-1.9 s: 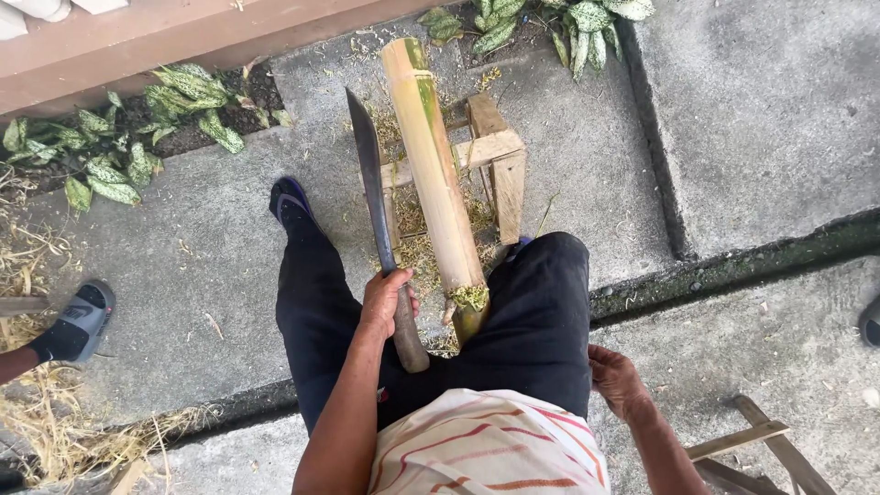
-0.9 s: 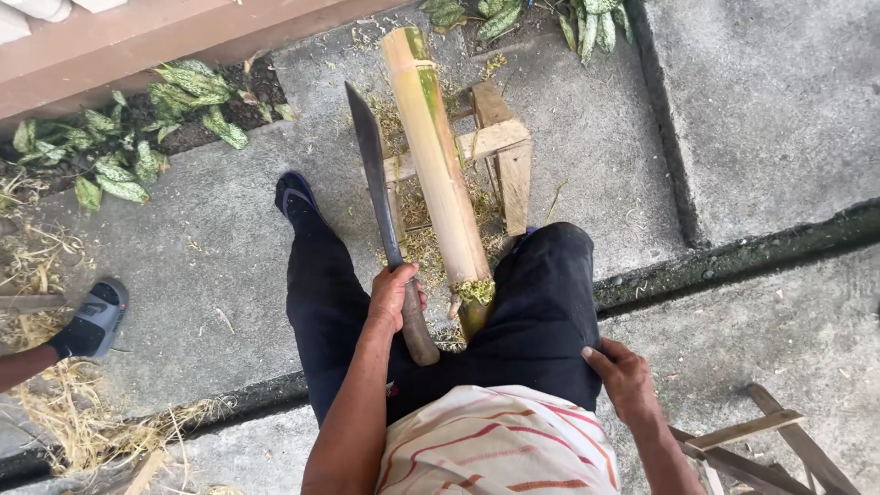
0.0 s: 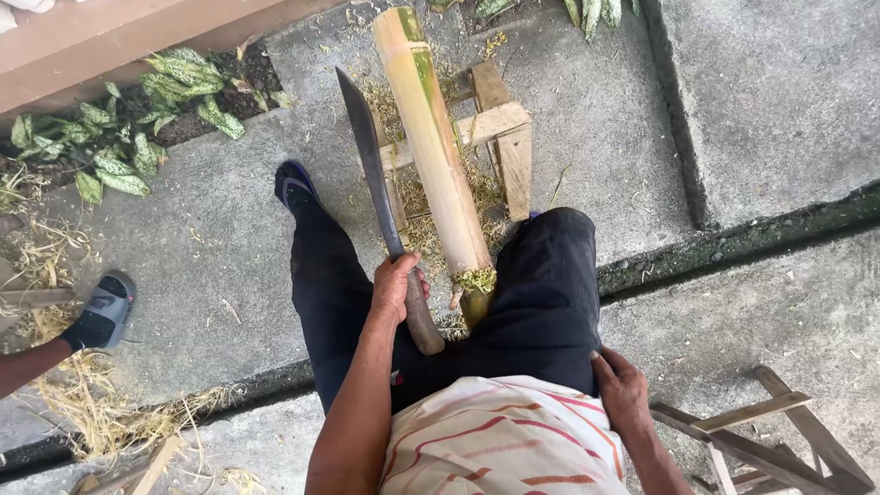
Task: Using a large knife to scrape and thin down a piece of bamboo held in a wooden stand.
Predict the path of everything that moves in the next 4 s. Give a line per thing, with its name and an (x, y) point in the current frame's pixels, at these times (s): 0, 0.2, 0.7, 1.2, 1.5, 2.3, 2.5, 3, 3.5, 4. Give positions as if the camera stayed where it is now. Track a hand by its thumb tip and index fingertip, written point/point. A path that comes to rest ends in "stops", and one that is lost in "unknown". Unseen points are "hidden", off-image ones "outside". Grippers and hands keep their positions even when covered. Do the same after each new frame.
right hand: (594, 357)/(600, 352) (594, 352)/(598, 350) (592, 361)/(579, 356) (597, 349)/(583, 341) (595, 345)/(581, 339) (592, 337)/(586, 331) (587, 339)/(580, 331) (597, 337)/(599, 333) (584, 362)/(586, 355) (582, 461)/(574, 467)

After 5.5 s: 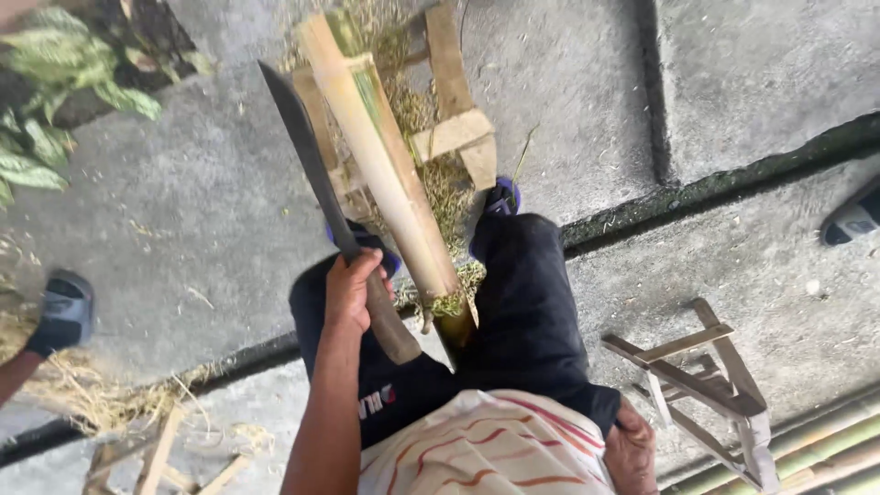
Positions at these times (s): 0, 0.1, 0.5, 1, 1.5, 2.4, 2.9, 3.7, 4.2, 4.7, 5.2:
machete with wooden handle: (337, 223) (325, 219) (322, 265) (338, 287) (347, 291) (323, 252) (332, 247) (354, 284) (369, 260) (322, 197) (273, 111)
partly scraped bamboo piece: (396, 193) (396, 193) (396, 193) (396, 193) (396, 193) (408, 198) (410, 206) (397, 206) stops
left hand: (376, 255)/(369, 256) (368, 250)/(362, 252) (358, 284)/(350, 287) (377, 300)/(368, 301) (384, 313)/(378, 314) (353, 289)/(366, 286) (359, 272)/(370, 275) (386, 298)/(390, 301) (394, 275)/(393, 273) (325, 239)/(344, 255) (269, 128)/(266, 156)
right hand: (597, 419)/(595, 407) (602, 432)/(600, 411) (608, 371)/(609, 347) (602, 346)/(598, 316) (630, 360)/(622, 335) (457, 350)/(452, 297) (446, 362)/(443, 317) (571, 283)/(568, 254) (515, 288)/(514, 257) (422, 219)/(419, 181) (383, 25)/outside

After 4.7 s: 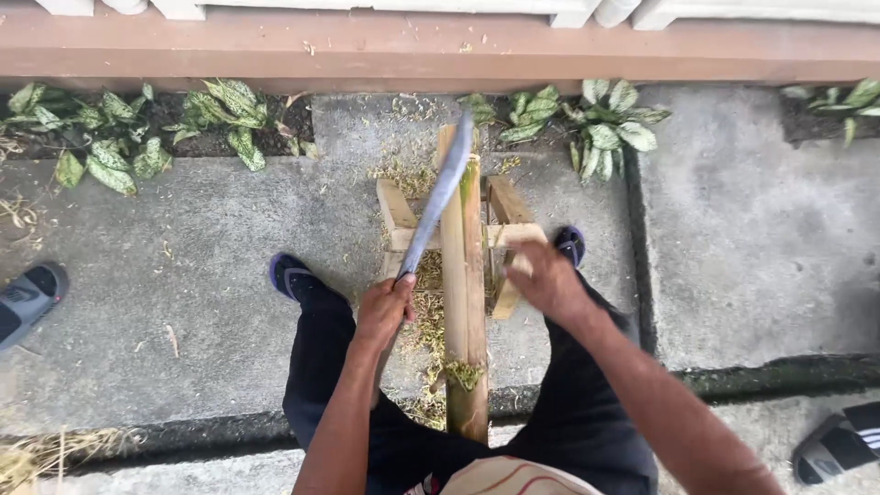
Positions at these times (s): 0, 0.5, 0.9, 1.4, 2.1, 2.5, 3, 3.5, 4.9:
machete with wooden handle: (419, 241) (413, 173) (413, 164) (411, 173) (411, 249) (417, 325) (423, 299) (402, 167) (393, 169)
left hand: (408, 273)/(411, 295) (414, 178)/(393, 198) (420, 162)/(394, 177) (421, 166)/(394, 186) (420, 247)/(391, 260) (425, 327)/(398, 337) (422, 297)/(395, 309) (405, 167)/(375, 182) (396, 177)/(364, 192)
right hand: (504, 274)/(510, 247) (504, 153)/(509, 131) (501, 158)/(517, 143) (495, 166)/(513, 147) (495, 239)/(516, 223) (504, 317)/(525, 298) (505, 289)/(521, 273) (482, 161)/(506, 146) (481, 166)/(503, 154)

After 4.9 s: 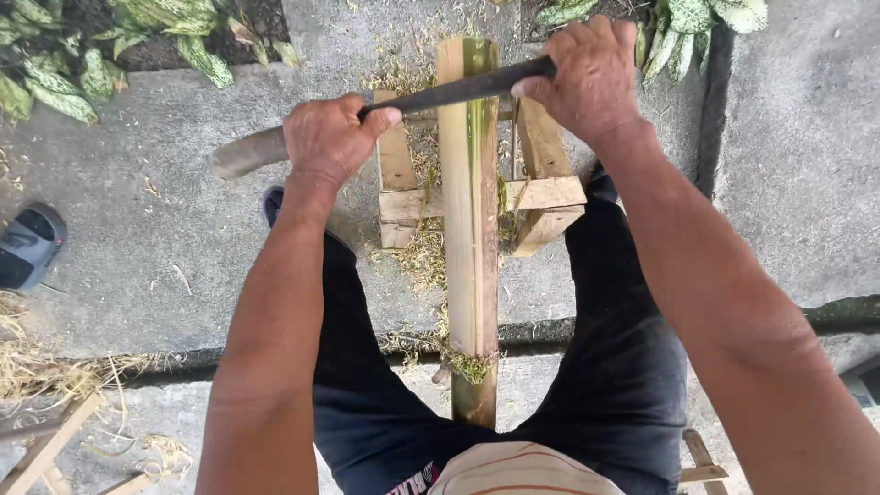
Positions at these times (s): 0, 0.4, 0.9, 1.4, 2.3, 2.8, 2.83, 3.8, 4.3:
machete with wooden handle: (396, 106) (405, 133) (416, 333) (406, 95) (421, 313) (406, 94) (407, 96) (415, 108) (412, 114)
left hand: (400, 120)/(360, 139) (409, 144)/(374, 163) (418, 334)/(384, 343) (409, 114)/(368, 133) (426, 314)/(392, 322) (414, 108)/(374, 123) (414, 109)/(374, 123) (431, 128)/(382, 152) (430, 121)/(382, 134)
right hand: (521, 97)/(554, 76) (515, 113)/(550, 94) (517, 319)/(540, 298) (536, 86)/(564, 57) (523, 300)/(546, 279) (526, 80)/(560, 56) (527, 82)/(560, 56) (536, 105)/(569, 91) (536, 103)/(569, 76)

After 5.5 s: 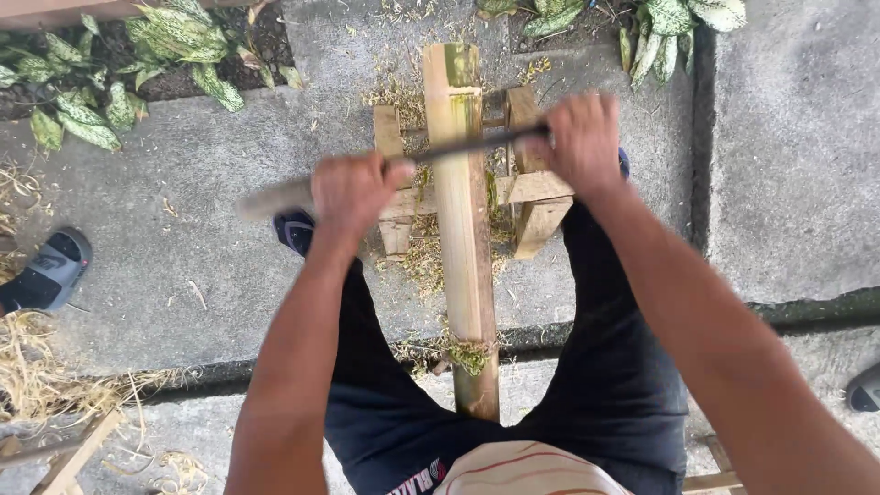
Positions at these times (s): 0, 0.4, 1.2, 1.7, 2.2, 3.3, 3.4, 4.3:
machete with wooden handle: (410, 159) (404, 150) (402, 192) (416, 264) (405, 205) (409, 231) (403, 197) (415, 316)
left hand: (413, 176)/(381, 190) (415, 156)/(380, 175) (412, 182)/(374, 199) (421, 257)/(384, 268) (410, 210)/(372, 227) (411, 241)/(378, 251) (409, 209)/(377, 221) (418, 319)/(386, 323)
right hand: (519, 152)/(549, 136) (514, 136)/(547, 119) (513, 170)/(539, 155) (521, 247)/(544, 223) (506, 190)/(533, 172) (512, 220)/(535, 199) (506, 185)/(533, 165) (513, 309)/(537, 290)

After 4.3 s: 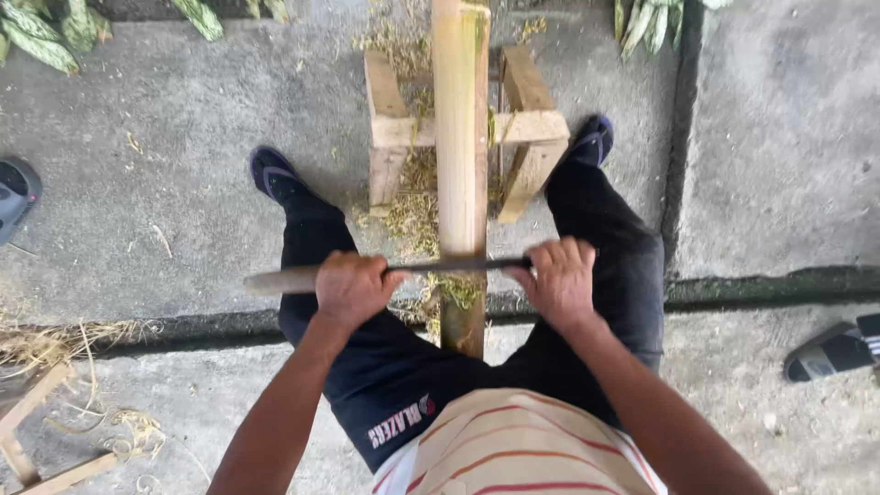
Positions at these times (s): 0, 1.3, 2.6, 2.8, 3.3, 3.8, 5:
machete with wooden handle: (407, 268) (414, 278) (390, 291) (394, 280) (440, 242) (412, 277) (414, 102)
left hand: (410, 271)/(376, 276) (421, 276)/(389, 282) (397, 317)/(393, 340) (403, 310)/(401, 330) (448, 274)/(453, 285) (413, 305)/(419, 329) (365, 102)/(338, 102)
right hand: (507, 263)/(532, 246) (514, 273)/(538, 254) (490, 293)/(478, 279) (489, 281)/(493, 283) (427, 259)/(416, 252) (532, 167)/(496, 172) (542, 100)/(543, 78)

